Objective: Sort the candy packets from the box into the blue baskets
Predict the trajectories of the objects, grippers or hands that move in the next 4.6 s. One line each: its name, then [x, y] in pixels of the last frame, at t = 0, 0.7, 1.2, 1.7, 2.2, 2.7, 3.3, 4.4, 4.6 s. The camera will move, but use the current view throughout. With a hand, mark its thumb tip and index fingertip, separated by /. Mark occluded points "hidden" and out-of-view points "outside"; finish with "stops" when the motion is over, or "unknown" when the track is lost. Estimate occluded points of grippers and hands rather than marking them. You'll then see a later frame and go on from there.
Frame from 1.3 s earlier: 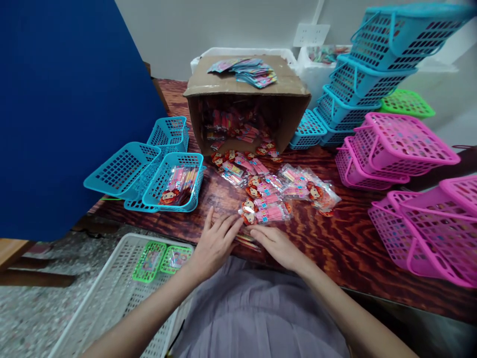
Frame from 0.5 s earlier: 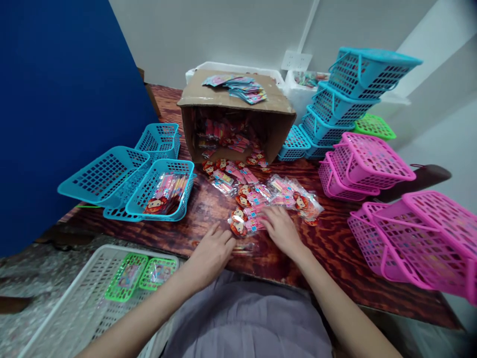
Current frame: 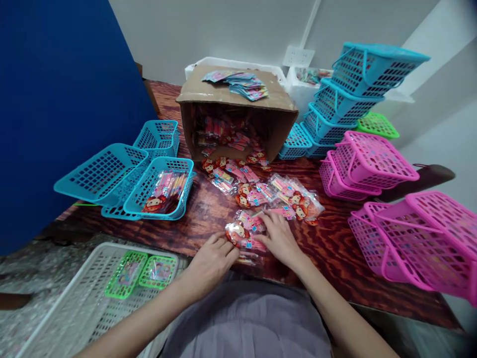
pink candy packet with cartoon girl: [246, 239] [249, 239] [250, 236] [272, 235] [270, 230] [266, 232] [241, 264] hidden hidden
left hand: [233, 258]/[236, 259] [232, 258]/[235, 259] [230, 260]/[237, 257] [227, 261]/[235, 261] [230, 263]/[234, 262] [229, 264]/[233, 265] [225, 257]/[238, 246] [227, 254]/[234, 239] [229, 255]/[233, 242]
right hand: [257, 233]/[259, 224] [260, 220]/[260, 218] [263, 249]/[257, 231] [277, 234]/[272, 233] [273, 230]/[269, 233] [270, 231]/[266, 233] [245, 249]/[239, 252] [221, 177]/[226, 174] [224, 180]/[229, 177]

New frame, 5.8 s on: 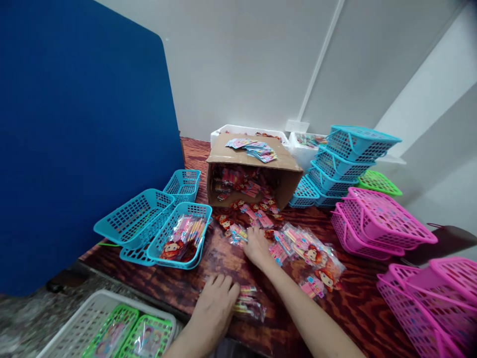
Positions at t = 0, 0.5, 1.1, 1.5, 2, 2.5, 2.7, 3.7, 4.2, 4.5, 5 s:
clear packet of colorful candy sticks: [236, 233] [245, 244] [242, 241] [245, 238] [230, 268] [233, 278] [237, 285] hidden hidden hidden hidden
clear packet of yellow candy sticks: hidden hidden hidden hidden hidden hidden hidden hidden hidden [227, 198] [239, 253]
shiny candy packet with blue label: hidden hidden hidden hidden hidden hidden hidden hidden hidden [231, 194] [237, 240]
clear packet of pink candy sticks: hidden hidden hidden hidden hidden hidden hidden hidden hidden [228, 184] [230, 210]
left hand: [232, 302]/[237, 296] [231, 303]/[238, 295] [232, 302]/[237, 295] [231, 303]/[237, 296] [232, 303]/[238, 295] [233, 304]/[238, 294] [232, 299]/[238, 295] [239, 288]/[240, 282] unknown
right hand: [246, 242]/[246, 234] [259, 243]/[261, 236] [247, 247]/[252, 240] [258, 249]/[255, 244] [245, 270]/[247, 272] [251, 285]/[244, 288] [261, 274]/[254, 277] [233, 213]/[230, 216] [217, 190]/[218, 183] [229, 206]/[223, 199] [240, 243]/[243, 235]

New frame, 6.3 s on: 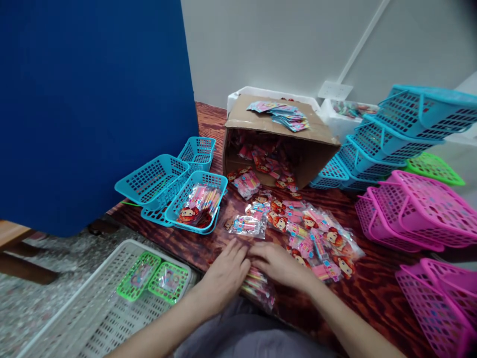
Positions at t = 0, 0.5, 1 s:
shiny candy packet with blue label: [247, 226] [255, 216] [243, 230]
right hand: [252, 259]/[248, 263] [253, 224]/[254, 227] [253, 239]/[246, 238]

